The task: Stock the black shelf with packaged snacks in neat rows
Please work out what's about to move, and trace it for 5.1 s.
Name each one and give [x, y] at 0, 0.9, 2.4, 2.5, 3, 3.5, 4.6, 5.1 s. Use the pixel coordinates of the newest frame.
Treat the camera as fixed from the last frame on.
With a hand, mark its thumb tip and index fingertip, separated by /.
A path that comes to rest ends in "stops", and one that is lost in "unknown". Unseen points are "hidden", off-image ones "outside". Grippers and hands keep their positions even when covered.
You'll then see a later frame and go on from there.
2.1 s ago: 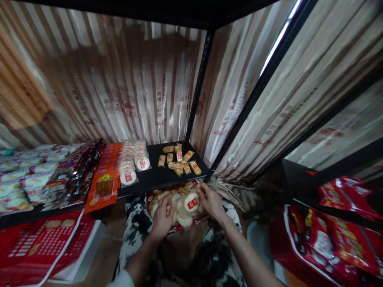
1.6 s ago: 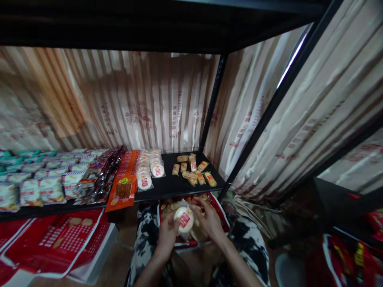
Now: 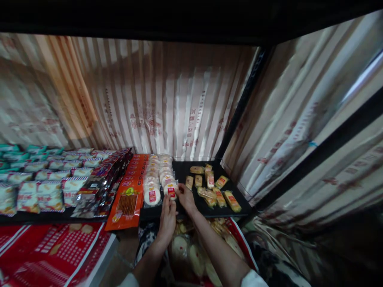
round white rice cracker packet: [171, 191] [168, 186] [167, 187] [167, 187] [168, 183] stops
left hand: [173, 201]/[170, 194] [172, 190]/[168, 188] [152, 206]/[154, 197] [149, 201]/[149, 193] [149, 181]/[147, 178] [147, 174]/[145, 171] unknown
right hand: [176, 190]/[175, 187] [173, 185]/[173, 181] [168, 197]/[165, 188] [163, 198]/[161, 188] [157, 198]/[156, 185] [156, 197]/[156, 184] stops

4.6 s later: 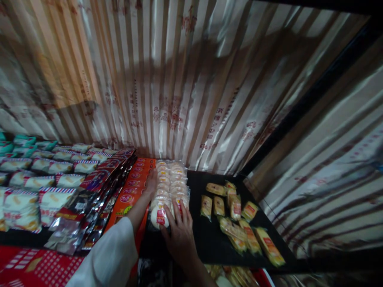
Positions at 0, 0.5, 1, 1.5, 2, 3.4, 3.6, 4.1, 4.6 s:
round white rice cracker packet: hidden hidden hidden hidden hidden outside outside outside [189, 235]
right hand: [164, 225]/[165, 207] [164, 223]/[165, 207] [163, 226]/[166, 207] [163, 230]/[167, 208] outside/[187, 263] outside outside outside/[207, 270] [196, 233]/[196, 235]

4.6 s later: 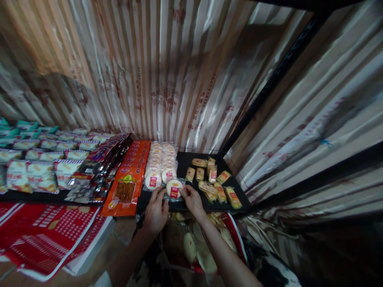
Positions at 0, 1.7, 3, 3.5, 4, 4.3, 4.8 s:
round white rice cracker packet: [174, 190] [170, 183] stops
round white rice cracker packet: hidden [200, 232] [206, 229] [210, 233] [208, 236] [196, 214] [176, 210]
right hand: [180, 188]/[180, 191] [209, 246]/[207, 232] [218, 231]/[214, 222] [227, 239]/[223, 226] [221, 231]/[216, 223] [209, 207]/[203, 199] [187, 185]/[184, 177]

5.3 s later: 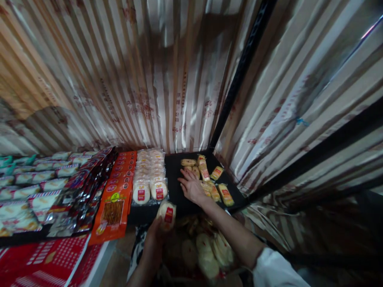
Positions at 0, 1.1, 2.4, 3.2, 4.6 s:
round white rice cracker packet: [167, 214] [154, 228] [160, 198] stops
left hand: [161, 215]/[166, 211] [152, 233]/[153, 227] [154, 204]/[154, 194] [196, 258]/[202, 251] [191, 244]/[187, 231]
right hand: [182, 185]/[178, 181] [163, 225]/[162, 212] [164, 197]/[165, 191] [222, 240]/[220, 232] [204, 237]/[200, 242]

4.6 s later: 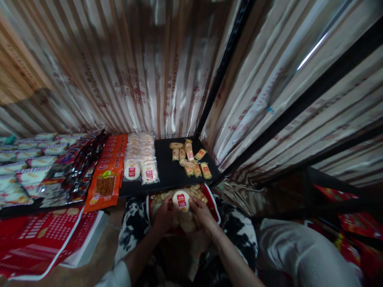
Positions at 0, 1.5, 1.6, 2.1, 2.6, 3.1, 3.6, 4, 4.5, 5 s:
round white rice cracker packet: [181, 200] [140, 191] [137, 189] [134, 179] stops
round white rice cracker packet: hidden hidden hidden hidden hidden hidden [185, 206] [185, 209] [193, 203] [170, 218]
right hand: [186, 198]/[183, 204] [143, 192]/[144, 194] [141, 190]/[141, 192] [141, 186]/[140, 182] [147, 179]/[147, 170] [154, 180]/[151, 173] [197, 207]/[201, 201] [203, 205]/[202, 206] [201, 203]/[199, 204] [177, 207]/[177, 208]

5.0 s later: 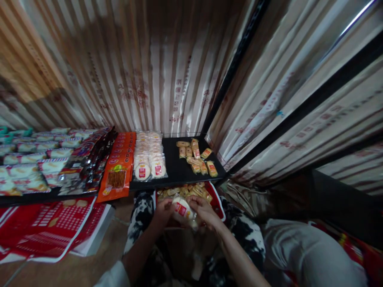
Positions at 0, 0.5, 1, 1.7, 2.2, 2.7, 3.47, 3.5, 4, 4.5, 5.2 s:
round white rice cracker packet: [181, 208] [160, 199] [153, 205] [154, 194] [157, 179] [159, 173] stops
right hand: [186, 200]/[186, 202] [167, 200]/[169, 197] [156, 208]/[159, 199] [155, 195]/[157, 190] [160, 175]/[163, 175] [162, 170]/[164, 168] [162, 171]/[164, 166] [162, 171]/[164, 166] [161, 150]/[161, 145] [149, 135]/[149, 131] [163, 140]/[161, 137]

